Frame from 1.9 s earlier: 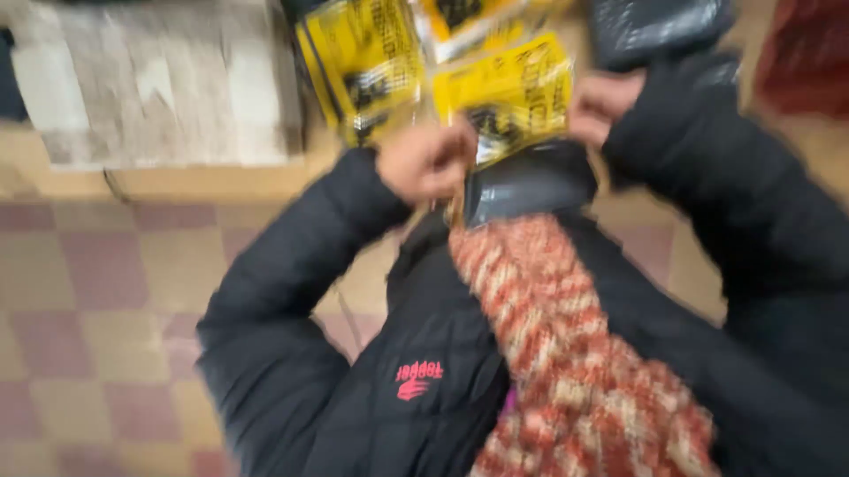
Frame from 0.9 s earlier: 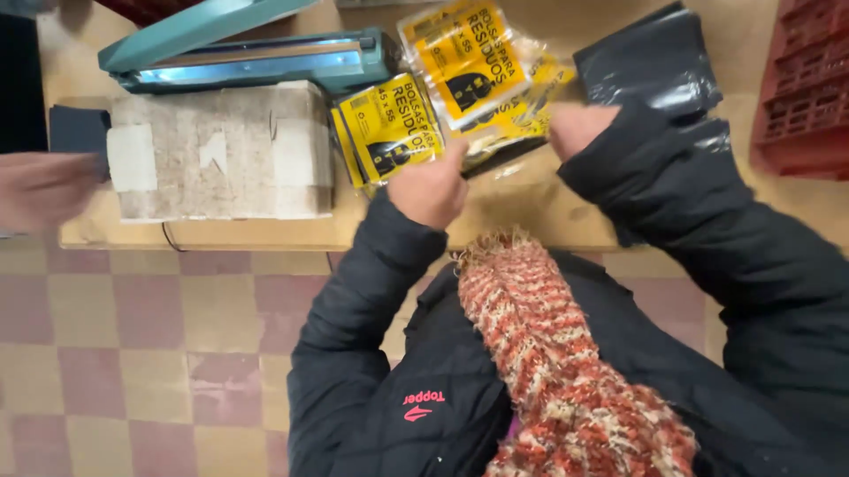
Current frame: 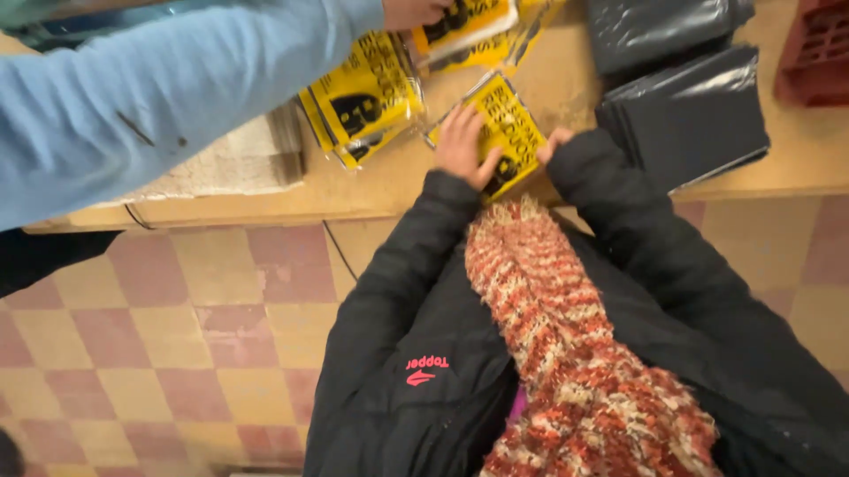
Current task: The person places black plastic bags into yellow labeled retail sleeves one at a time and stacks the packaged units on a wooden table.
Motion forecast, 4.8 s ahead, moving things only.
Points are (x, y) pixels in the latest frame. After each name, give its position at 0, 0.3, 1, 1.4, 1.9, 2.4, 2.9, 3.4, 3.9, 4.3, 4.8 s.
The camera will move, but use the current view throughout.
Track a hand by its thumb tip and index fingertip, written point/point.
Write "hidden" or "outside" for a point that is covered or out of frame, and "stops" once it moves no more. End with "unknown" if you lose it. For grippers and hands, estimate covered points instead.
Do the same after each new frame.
yellow labeled sleeve: (491, 135) (501, 189) (391, 139) (378, 79) (378, 93) (385, 109) (420, 117) outside outside hidden hidden
stack of yellow bag packages: (361, 95) (361, 95) (361, 95) (361, 95) (334, 91) (331, 102) (381, 90) outside outside hidden hidden
left hand: (499, 149)/(480, 113) (467, 174)/(489, 182) (368, 152)/(350, 134) (351, 97)/(310, 90) (355, 107)/(331, 104) (357, 112)/(349, 108) (389, 103)/(376, 79) (437, 22)/outside (422, 119)/(424, 104) (414, 91)/(415, 80) (466, 84)/(468, 80)
right hand: (539, 157)/(552, 159) (514, 208)/(529, 206) (422, 139)/(416, 120) (400, 87)/(422, 50) (404, 98)/(417, 51) (412, 96)/(409, 57) (440, 96)/(433, 42) outside outside outside unknown

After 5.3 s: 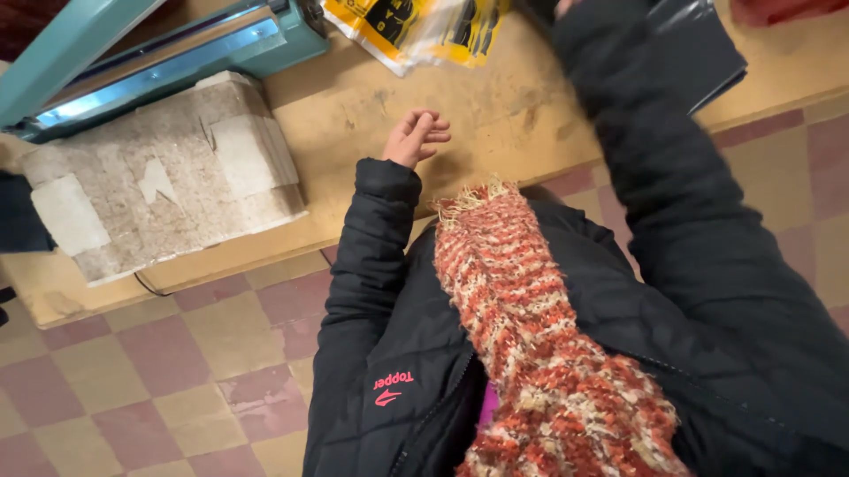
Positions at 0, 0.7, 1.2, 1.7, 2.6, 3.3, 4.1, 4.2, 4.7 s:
folded black plastic bag: hidden (466, 164) (460, 165) (467, 155) (449, 171) (439, 173) (459, 193) (465, 197) (440, 167)
yellow labeled sleeve: (385, 16) (385, 16) (359, 17) (372, 83) (376, 137) (370, 158) (404, 171) (416, 173) (403, 172)
left hand: (428, 116)/(435, 115) (401, 77)/(400, 64) (385, 58)/(375, 49) (383, 113)/(380, 113) (427, 153)/(409, 135) (392, 198)/(378, 200) (415, 212)/(414, 216) (422, 219)/(420, 222) (388, 199)/(394, 210)

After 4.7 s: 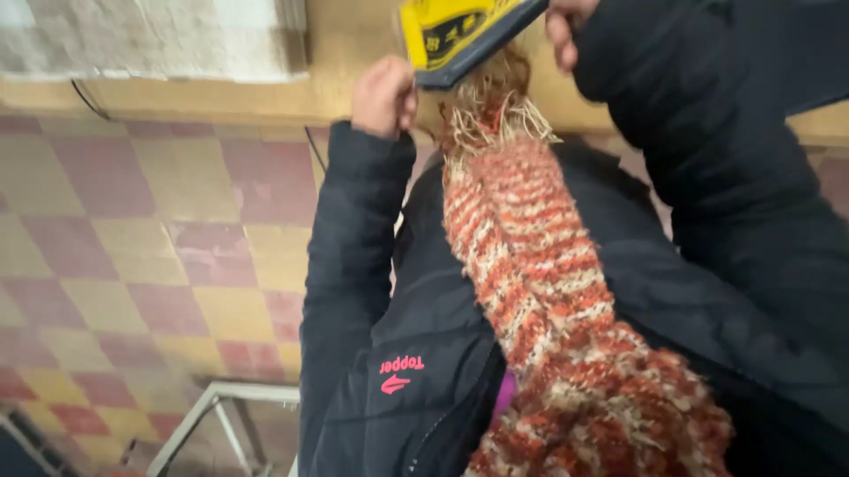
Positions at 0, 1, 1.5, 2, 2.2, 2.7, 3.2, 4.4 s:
yellow labeled sleeve: (464, 27) outside outside stops
folded black plastic bag: hidden hidden (560, 2) (547, 8) (582, 19) (584, 6) (549, 22) (533, 25)
left hand: (404, 77)/(408, 94) (437, 17)/(423, 12) unknown

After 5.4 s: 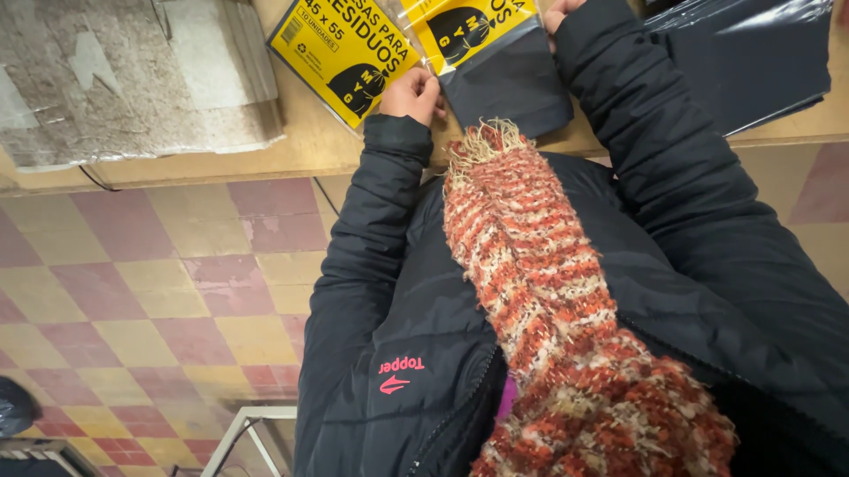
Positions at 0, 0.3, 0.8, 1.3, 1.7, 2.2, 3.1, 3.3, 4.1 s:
folded black plastic bag: (504, 82) (507, 84) (514, 104) (521, 94) (532, 86) (489, 106) (499, 113) (493, 102) (480, 141)
yellow labeled sleeve: (467, 23) (471, 25) (490, 33) (494, 26) (479, 23) (477, 44) (486, 54) (482, 43) (463, 149)
left hand: (435, 78)/(439, 84) (438, 80)/(441, 86) (455, 98)/(450, 100) (464, 94)/(459, 88) (535, 41)/(534, 35) (424, 96)/(412, 85) (445, 116)/(441, 115) (435, 94)/(435, 99) (402, 150)/(409, 166)
right hand: (544, 15)/(545, 30) (547, 17)/(551, 35) (569, 51)/(576, 49) (558, 71)/(573, 53) (538, 58)/(559, 34) (538, 58)/(534, 57) (548, 87)/(549, 92) (544, 80)/(547, 87) (546, 110)/(551, 126)

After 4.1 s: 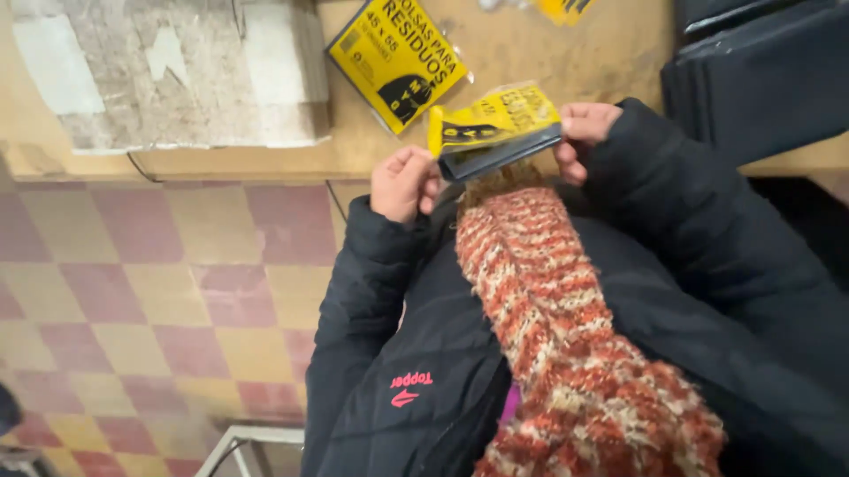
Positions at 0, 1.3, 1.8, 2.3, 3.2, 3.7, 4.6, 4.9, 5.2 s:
yellow labeled sleeve: (494, 122) (389, 4) (378, 41) stops
folded black plastic bag: hidden hidden (564, 60) (540, 73) (603, 86) (544, 102) (531, 101) (527, 100) (511, 116)
yellow labeled sleeve: hidden outside outside outside (501, 4) (512, 16) (489, 10) (521, 12) (503, 38)
left hand: (430, 154)/(434, 170) (470, 20)/(465, 12) outside unknown
right hand: (564, 130)/(568, 144) (600, 20)/(606, 25) (562, 91)/(557, 84) (567, 94)/(605, 60) (631, 106)/(632, 82) (564, 117)/(568, 86) (554, 122)/(563, 95) (557, 117)/(571, 91) (564, 76)/(568, 69)

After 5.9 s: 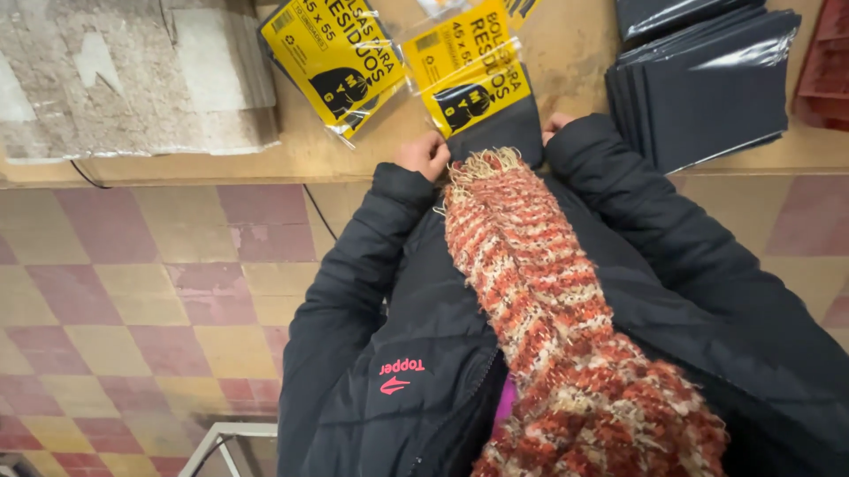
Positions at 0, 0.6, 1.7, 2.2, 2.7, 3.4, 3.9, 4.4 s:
folded black plastic bag: (494, 126) (496, 135) (464, 121) hidden hidden hidden hidden hidden
yellow labeled sleeve: (467, 72) (480, 69) (484, 92) outside outside outside stops
folded black plastic bag: hidden hidden hidden hidden hidden (538, 71) (529, 109) (519, 99)
left hand: (445, 144)/(444, 144) (442, 134)/(442, 138) (426, 133)/(409, 134) (360, 39)/(359, 4) (427, 60)/(404, 25) (510, 68)/(487, 22) (515, 73)/(513, 85) outside
right hand: (541, 123)/(549, 125) (541, 100)/(535, 102) (565, 72)/(565, 80) unknown

